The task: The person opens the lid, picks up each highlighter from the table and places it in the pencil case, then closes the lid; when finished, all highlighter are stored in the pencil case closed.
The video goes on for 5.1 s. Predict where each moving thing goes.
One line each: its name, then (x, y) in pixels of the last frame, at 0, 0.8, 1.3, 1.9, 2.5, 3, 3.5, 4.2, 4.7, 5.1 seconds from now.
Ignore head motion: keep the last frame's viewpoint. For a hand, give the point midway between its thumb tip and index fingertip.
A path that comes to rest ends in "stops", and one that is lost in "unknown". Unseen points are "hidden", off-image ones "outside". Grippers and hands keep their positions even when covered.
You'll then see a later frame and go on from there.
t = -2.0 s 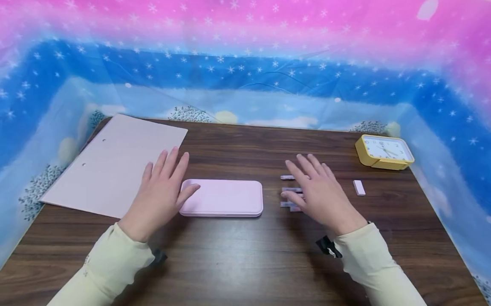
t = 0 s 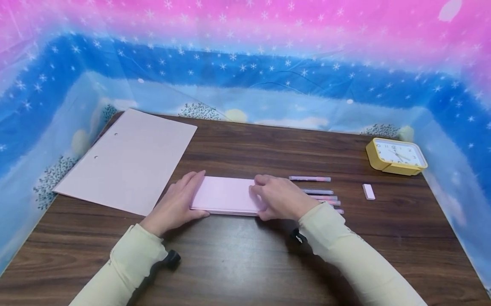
pink pencil case: (229, 196) (228, 196) (227, 197) (229, 187) (230, 182) stops
pink and lilac highlighter: (310, 178) (310, 178) (310, 178) (310, 178) (310, 178) (310, 178) (310, 178) (309, 179) (311, 177) (312, 168)
left hand: (204, 190) (200, 188) (194, 192) (198, 192) stops
right hand: (251, 202) (248, 197) (253, 189) (260, 162) (262, 153) (264, 155) (302, 159) (317, 178) (320, 177) (322, 169)

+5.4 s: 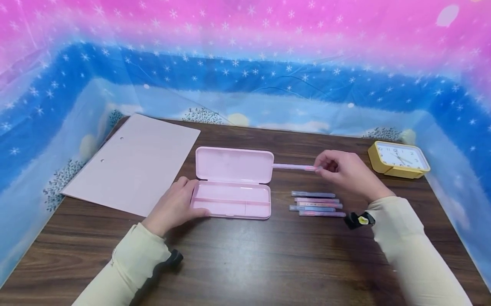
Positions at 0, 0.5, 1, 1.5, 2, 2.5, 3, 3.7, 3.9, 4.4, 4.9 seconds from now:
pink and lilac highlighter: (296, 167) (257, 179) (237, 196) (233, 198) stops
gray-blue highlighter: (313, 195) (313, 195) (313, 195) (313, 195) (313, 195) (313, 195) (313, 195) (313, 194) (312, 192) (313, 183) (302, 174)
right hand: (308, 170) (270, 179) (252, 191) (247, 198) (264, 178) (315, 170) (323, 188) (321, 191) (322, 191) (325, 185) (316, 177)

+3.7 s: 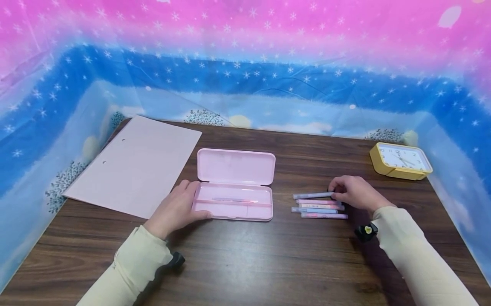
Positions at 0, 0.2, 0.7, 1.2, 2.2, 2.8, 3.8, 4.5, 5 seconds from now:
gray-blue highlighter: (315, 196) (314, 193) (315, 185) (304, 176) (243, 189) (241, 194) stops
right hand: (323, 193) (324, 192) (327, 186) (318, 179) (256, 189) (253, 192) (262, 182) (304, 179) (329, 189)

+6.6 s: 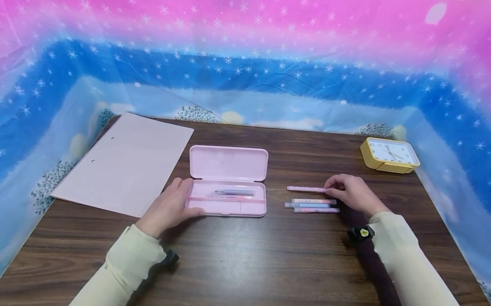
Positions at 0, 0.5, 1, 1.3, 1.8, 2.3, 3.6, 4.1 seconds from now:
pink highlighter: (308, 189) (306, 181) (278, 177) (258, 179) (235, 185) (229, 191) stops
right hand: (317, 189) (317, 183) (291, 178) (272, 179) (249, 186) (244, 190) (293, 176) (319, 185)

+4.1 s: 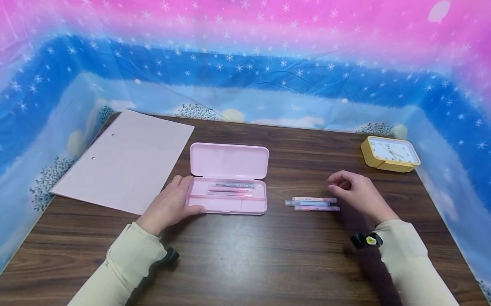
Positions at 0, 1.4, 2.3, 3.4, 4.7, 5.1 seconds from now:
peach highlighter: (315, 200) (313, 193) (301, 181) (236, 189) (233, 190) (233, 190)
right hand: (320, 183) (322, 195) (312, 184) (253, 187) (263, 181) (286, 179)

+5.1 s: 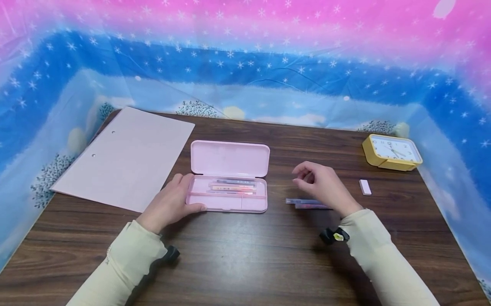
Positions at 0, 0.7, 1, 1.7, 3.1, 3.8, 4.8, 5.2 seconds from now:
pink and lilac highlighter: (317, 207) (317, 207) (317, 207) (318, 207) (317, 200) (310, 196) (246, 188) (230, 196)
right hand: (287, 177) (321, 190) (327, 198) (328, 205) (331, 203) (323, 199) (262, 189) (244, 195)

